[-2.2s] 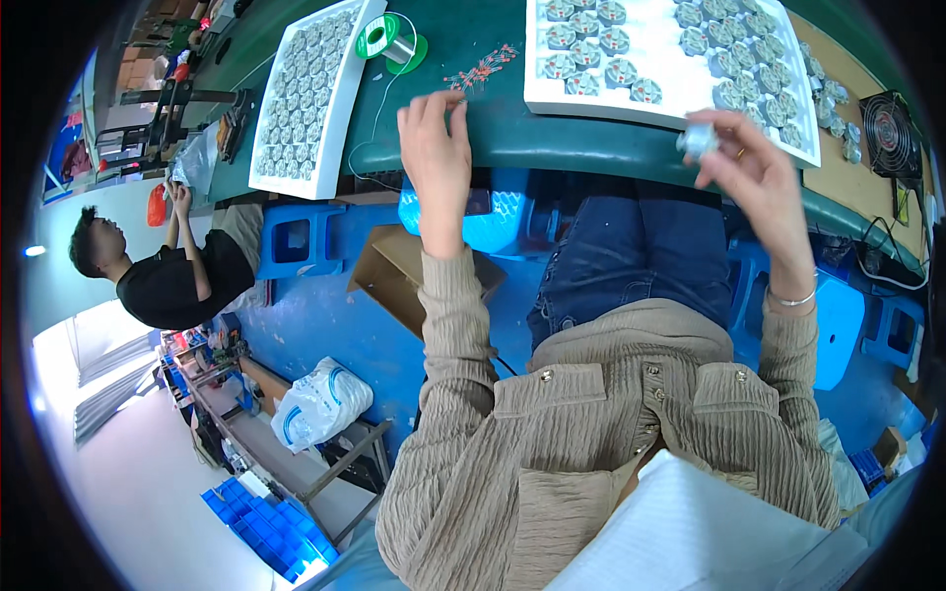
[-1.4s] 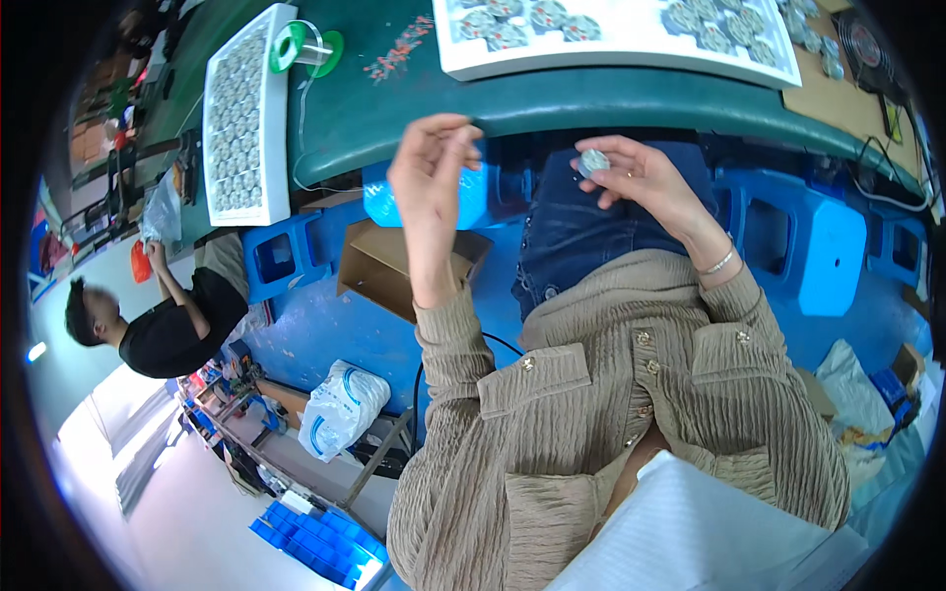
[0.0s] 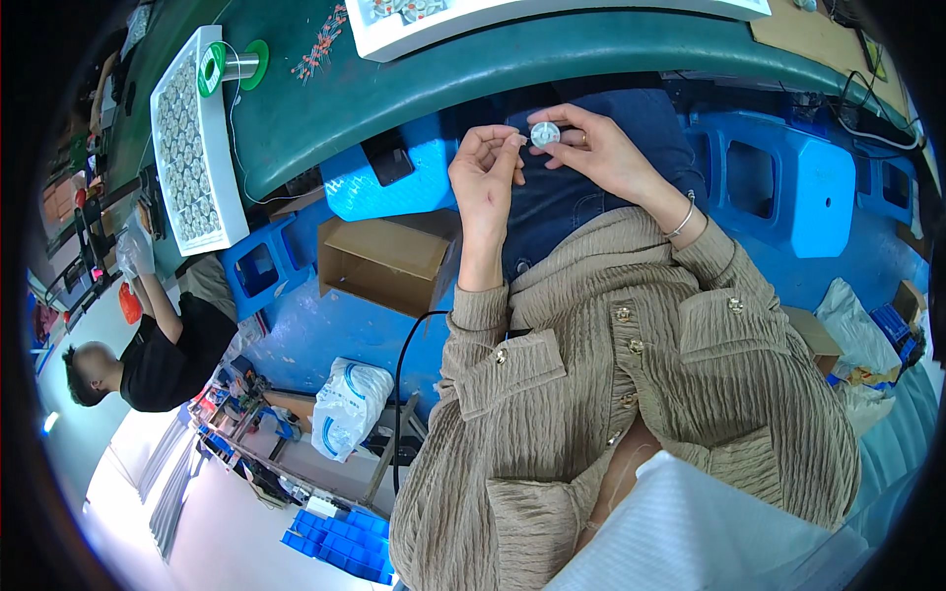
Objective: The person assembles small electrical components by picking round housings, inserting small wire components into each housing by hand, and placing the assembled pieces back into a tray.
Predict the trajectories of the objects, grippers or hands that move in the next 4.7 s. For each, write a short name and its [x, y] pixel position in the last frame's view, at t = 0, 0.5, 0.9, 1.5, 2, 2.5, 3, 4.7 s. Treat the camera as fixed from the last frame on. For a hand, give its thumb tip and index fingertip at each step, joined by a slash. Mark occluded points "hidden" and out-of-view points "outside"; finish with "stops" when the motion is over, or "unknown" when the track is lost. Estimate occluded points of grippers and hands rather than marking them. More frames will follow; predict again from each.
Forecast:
round metal housing: [544, 134] [542, 142] [536, 142] [536, 143] [545, 139] [545, 136] [547, 138] outside
left hand: [517, 140]/[516, 134] [514, 137]/[513, 133] [518, 136]/[516, 133] [520, 138]/[518, 134] [532, 141]/[531, 136] stops
right hand: [545, 150]/[536, 134] [540, 160]/[528, 130] [543, 163]/[533, 136] [539, 157]/[529, 137] [546, 138]/[538, 133] [546, 138]/[540, 130] [547, 130]/[536, 127] outside

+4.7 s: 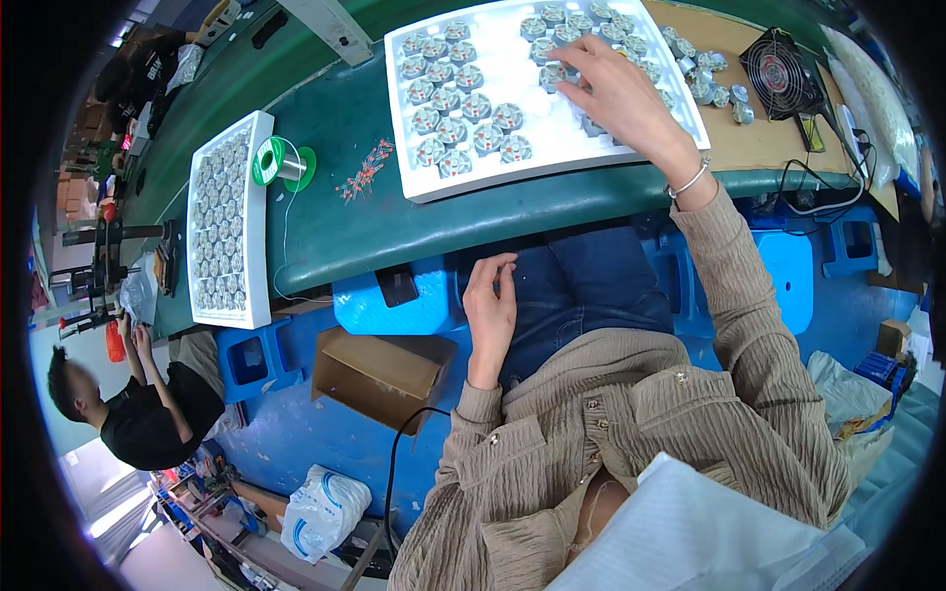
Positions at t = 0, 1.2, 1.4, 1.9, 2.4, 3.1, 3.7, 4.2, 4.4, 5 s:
round metal housing: [553, 77] [541, 266] [536, 280] [542, 279] [538, 277] [551, 276] [534, 274] stops
small red wire component: hidden hidden [353, 199] [358, 221] [509, 276] [526, 277] [514, 273] [520, 273] [522, 272] hidden
right hand: [557, 82]/[552, 60] [544, 278]/[525, 251] [536, 298]/[520, 275] [540, 293]/[528, 276] [534, 283]/[524, 271] [538, 286]/[538, 282] [536, 284]/[529, 261] [533, 297]/[529, 271] [533, 298]/[529, 272] [535, 280]/[530, 271]

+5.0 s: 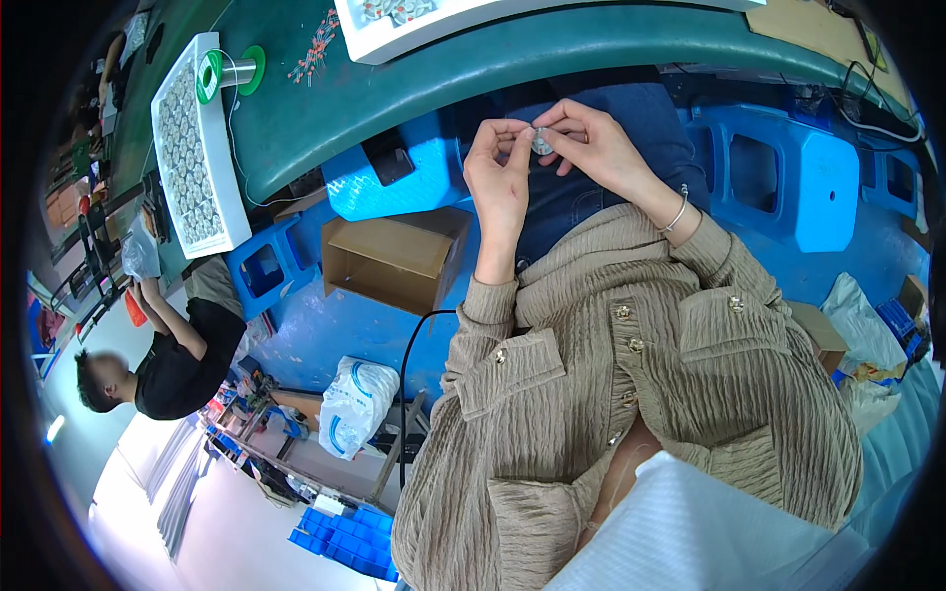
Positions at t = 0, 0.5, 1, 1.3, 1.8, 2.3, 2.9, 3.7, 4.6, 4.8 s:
round metal housing: [541, 142] [547, 133] [549, 134] [549, 135] [556, 134] outside outside outside hidden hidden
round metal housing: outside outside outside outside outside outside outside outside [544, 123] [536, 126]
small red wire component: hidden hidden hidden hidden hidden hidden hidden hidden [394, 118] [492, 139]
left hand: [529, 133]/[523, 132] [536, 136]/[533, 134] [536, 139]/[537, 135] [539, 144]/[539, 136] [541, 142]/[545, 132] [524, 131]/[527, 118] [515, 134]/[518, 122] [395, 139]/[393, 125] [380, 121]/[377, 114] [479, 141]/[478, 132]
right hand: [543, 142]/[537, 132] [547, 133]/[544, 130] [546, 128]/[544, 125] [548, 127]/[543, 126] [555, 123]/[545, 119] [550, 6]/outside outside outside [551, 136]/[532, 119] [539, 133]/[521, 116]

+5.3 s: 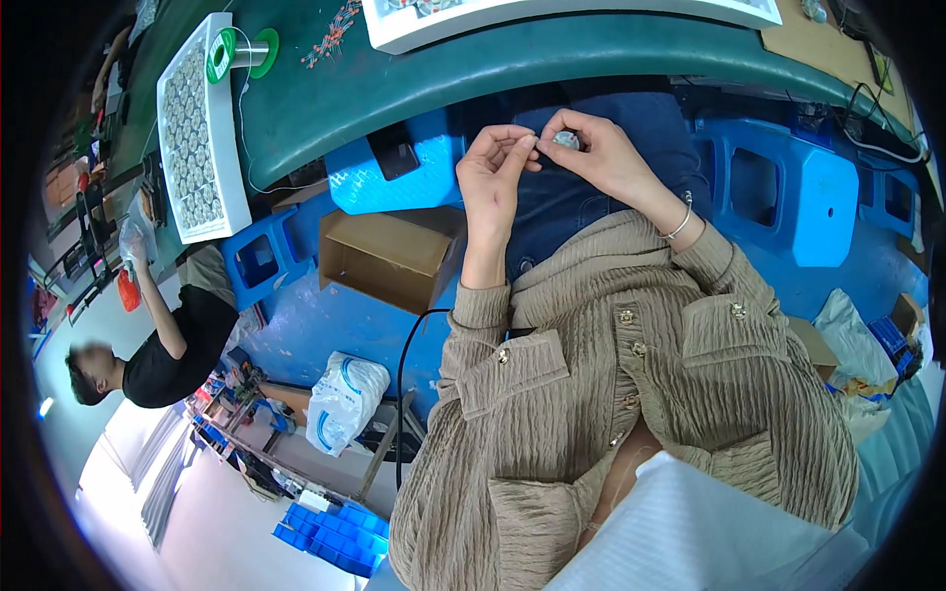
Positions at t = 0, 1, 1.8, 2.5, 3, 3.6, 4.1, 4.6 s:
round metal housing: [566, 140] [543, 142] [544, 142] [552, 139] [551, 138] [555, 137] stops
left hand: [529, 142]/[526, 133] [526, 134]/[521, 131] [530, 135]/[528, 132] [539, 139]/[540, 138] [539, 138]/[539, 135] [545, 140]/[546, 136] [545, 148]/[547, 139] [545, 136]/[549, 124]
right hand: [548, 150]/[547, 147] [547, 165]/[540, 135] [547, 154]/[541, 137] [553, 139]/[550, 133] [552, 140]/[550, 133] [554, 136]/[553, 131] [555, 131]/[548, 128] [567, 125]/[558, 121]

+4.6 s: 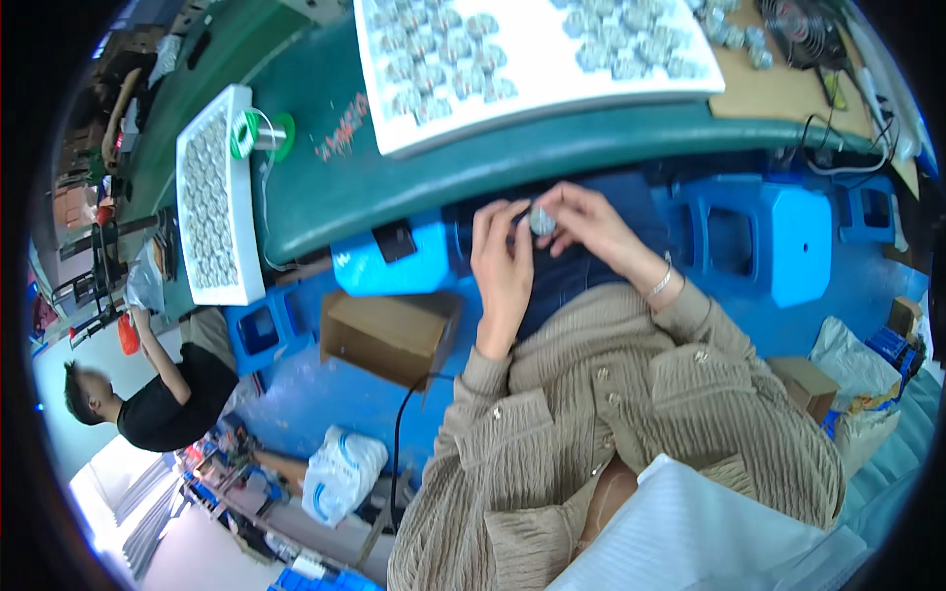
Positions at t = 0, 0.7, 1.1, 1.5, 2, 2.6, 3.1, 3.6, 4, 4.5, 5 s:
round metal housing: [541, 222] outside outside stops
round metal housing: hidden hidden hidden outside outside [544, 214] [543, 221] [550, 211] [546, 205] [554, 220] [545, 212]
small red wire component: hidden hidden hidden hidden hidden hidden hidden [344, 140] [468, 206] [525, 223] [521, 219]
left hand: [528, 223]/[530, 212] [520, 222]/[526, 210] [516, 223]/[521, 209] [496, 229]/[500, 216] [362, 219]/[364, 206] [334, 160]/[332, 161] [316, 160]/[314, 164] [342, 152]/[338, 159] [456, 211]/[454, 206] [517, 225]/[515, 219] [516, 220]/[511, 215]
right hand: [547, 211]/[539, 208] outside outside outside outside [551, 225]/[525, 207] [546, 233]/[525, 215] [552, 228]/[530, 203] [545, 218]/[529, 195] [538, 233]/[537, 232] [541, 230]/[533, 208]

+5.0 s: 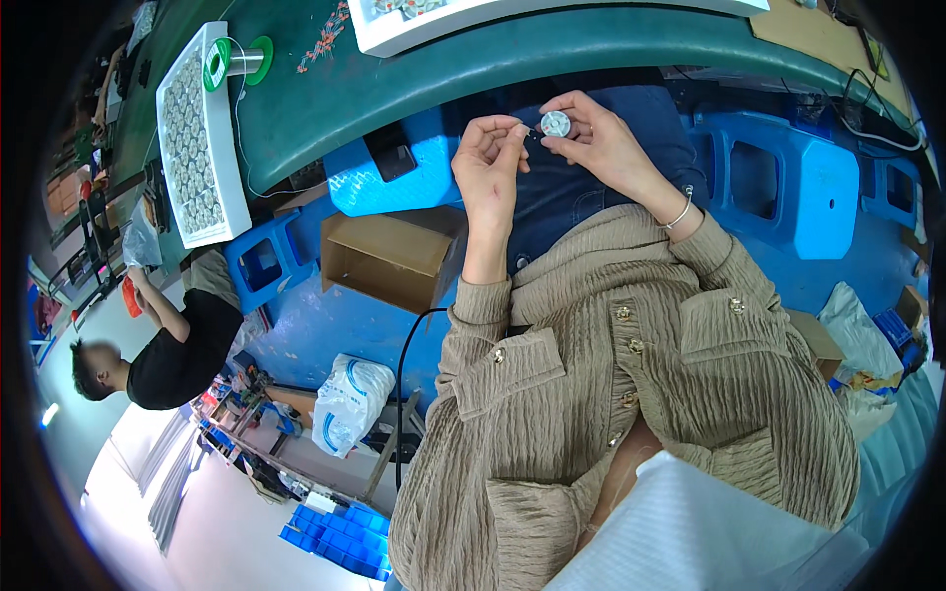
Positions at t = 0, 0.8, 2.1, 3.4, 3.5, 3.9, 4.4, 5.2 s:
round metal housing: [556, 124] [541, 134] [548, 131] [563, 139] [563, 123] outside outside outside
left hand: [523, 131]/[518, 126] [524, 126]/[520, 123] [539, 136]/[537, 132] [549, 145]/[552, 127] [545, 136]/[548, 118] [535, 132]/[535, 118] [538, 139]/[530, 126] [534, 139]/[531, 126]
right hand: [551, 144]/[543, 120] [546, 155]/[530, 126] [551, 132]/[542, 124] [562, 132]/[547, 125] [568, 134]/[552, 118] outside outside outside

